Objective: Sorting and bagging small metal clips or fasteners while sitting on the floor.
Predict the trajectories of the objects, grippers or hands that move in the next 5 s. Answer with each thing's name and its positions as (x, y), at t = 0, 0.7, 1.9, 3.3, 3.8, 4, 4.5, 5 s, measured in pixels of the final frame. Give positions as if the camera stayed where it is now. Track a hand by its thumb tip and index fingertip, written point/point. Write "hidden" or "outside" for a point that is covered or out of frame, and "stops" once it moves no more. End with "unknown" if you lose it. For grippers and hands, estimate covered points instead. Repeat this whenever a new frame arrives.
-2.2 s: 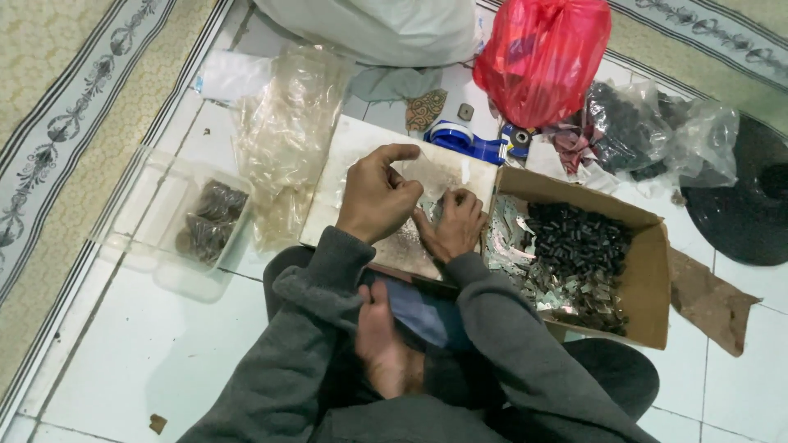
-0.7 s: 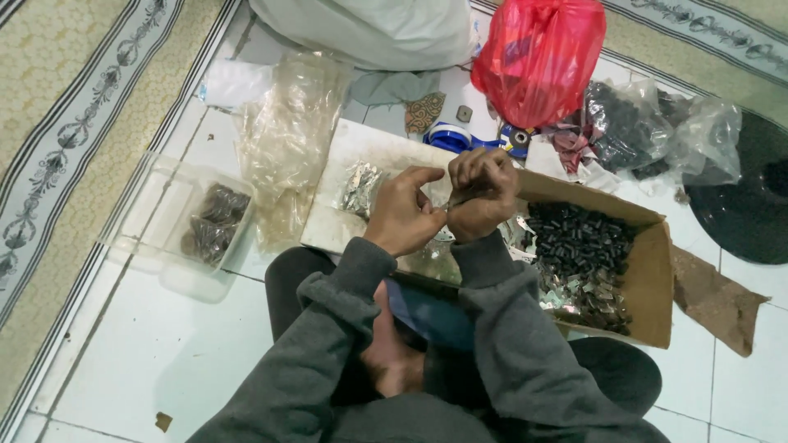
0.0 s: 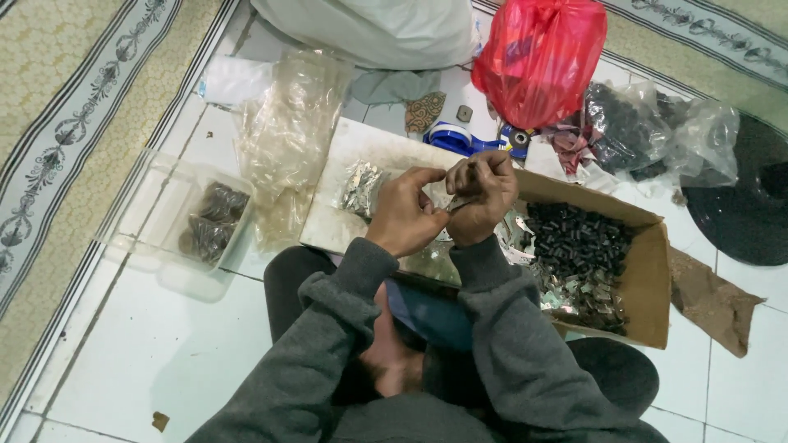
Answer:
small clear plastic bag: (388, 191) (389, 190) (385, 165) (385, 192) (386, 190) (386, 191) (385, 191) (410, 179)
bunch of small metal clips: (468, 194) hidden (422, 211) (473, 206) (516, 186) (471, 194) (465, 195) (432, 218)
left hand: (438, 209)/(444, 172) (433, 209)/(442, 171) (373, 172)/(383, 138) (426, 213)/(439, 177) (430, 212)/(441, 172) (437, 213)/(441, 171) (438, 214)/(439, 175) (402, 193)/(409, 155)
right hand: (484, 162)/(476, 163) (480, 159)/(470, 148) (401, 224)/(401, 198) (512, 168)/(491, 183) (549, 130)/(532, 165) (501, 152)/(486, 172) (489, 167)/(474, 186) (467, 158)/(466, 158)

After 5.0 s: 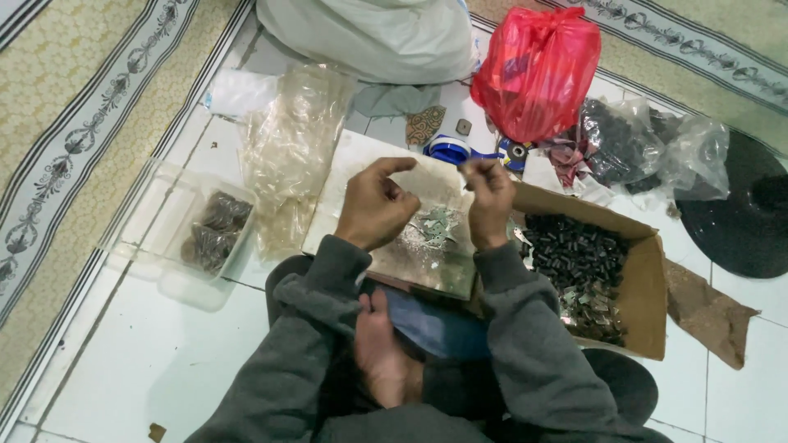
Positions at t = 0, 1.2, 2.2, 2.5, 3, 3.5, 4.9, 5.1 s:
small clear plastic bag: (412, 188) (391, 199) (388, 204) (388, 203) (409, 188) (421, 197) stops
bunch of small metal clips: (433, 226) (466, 216) (472, 207) (466, 203) (437, 228) (438, 231) (440, 217) (434, 221)
left hand: (404, 202)/(411, 165) (422, 224)/(434, 189) (439, 229)/(440, 188) (440, 228)/(443, 189) (394, 202)/(396, 163) (411, 212)/(416, 175) (409, 214)/(408, 174) (407, 217)/(408, 179)
right hand: (468, 168)/(466, 169) (471, 187)/(465, 186) (485, 171)/(489, 162) (499, 185)/(468, 172) (431, 235)/(452, 218) (433, 239)/(439, 227) (442, 215)/(445, 208) (429, 226)/(436, 211)

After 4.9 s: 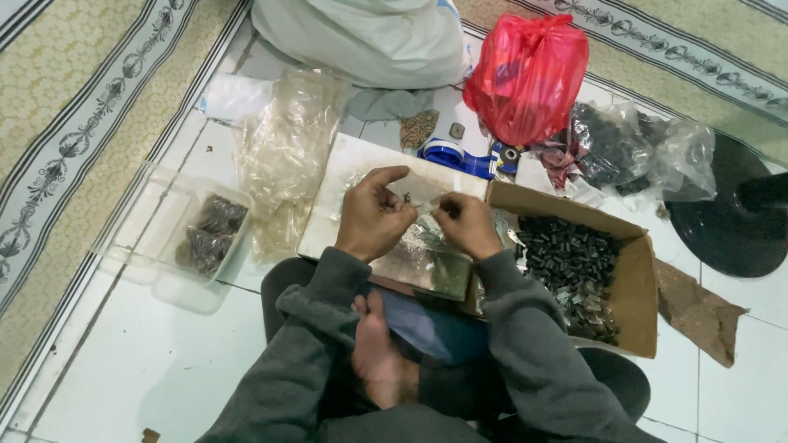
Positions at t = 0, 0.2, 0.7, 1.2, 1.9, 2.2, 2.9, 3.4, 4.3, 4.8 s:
small clear plastic bag: (412, 194) (413, 195) (410, 197) (393, 200) (403, 199) (400, 200) (393, 203) (398, 205) (415, 199) (413, 209)
bunch of small metal clips: (433, 215) (428, 221) (434, 220) (436, 207) (429, 233) (440, 226) (438, 233) (445, 236) (425, 208) (401, 234)
left hand: (402, 211)/(401, 173) (401, 215)/(401, 178) (408, 217)/(408, 176) (416, 220)/(418, 180) (408, 220)/(411, 182) (410, 223)/(414, 185) (414, 228)/(419, 191) (413, 229)/(420, 192) (411, 217)/(418, 177) (389, 187)/(417, 185)
right hand: (436, 214)/(438, 207) (424, 226)/(430, 211) (430, 221)/(435, 212) (442, 217)/(439, 198) (428, 242)/(432, 232) (449, 237)/(447, 223) (443, 245)/(445, 232) (445, 251)/(447, 239) (435, 212)/(432, 203) (440, 179)/(437, 171)

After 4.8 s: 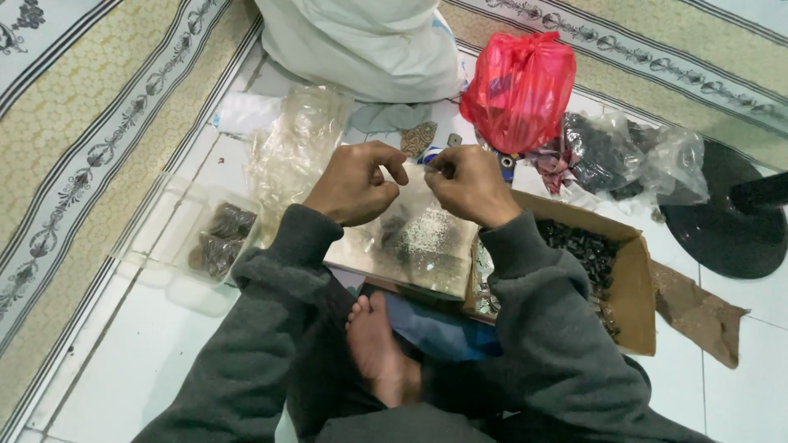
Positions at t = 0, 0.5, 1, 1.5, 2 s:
bunch of small metal clips: (396, 230) (398, 222) (394, 224) (407, 210) (407, 214)
left hand: (383, 184)/(409, 182) (401, 173)/(394, 169) (392, 170)/(387, 171) (403, 218)/(378, 152) (427, 235)/(391, 188)
right hand: (432, 179)/(429, 171) (452, 185)/(440, 162) (425, 193)/(422, 185) (426, 181)/(432, 180) (425, 175)/(439, 175)

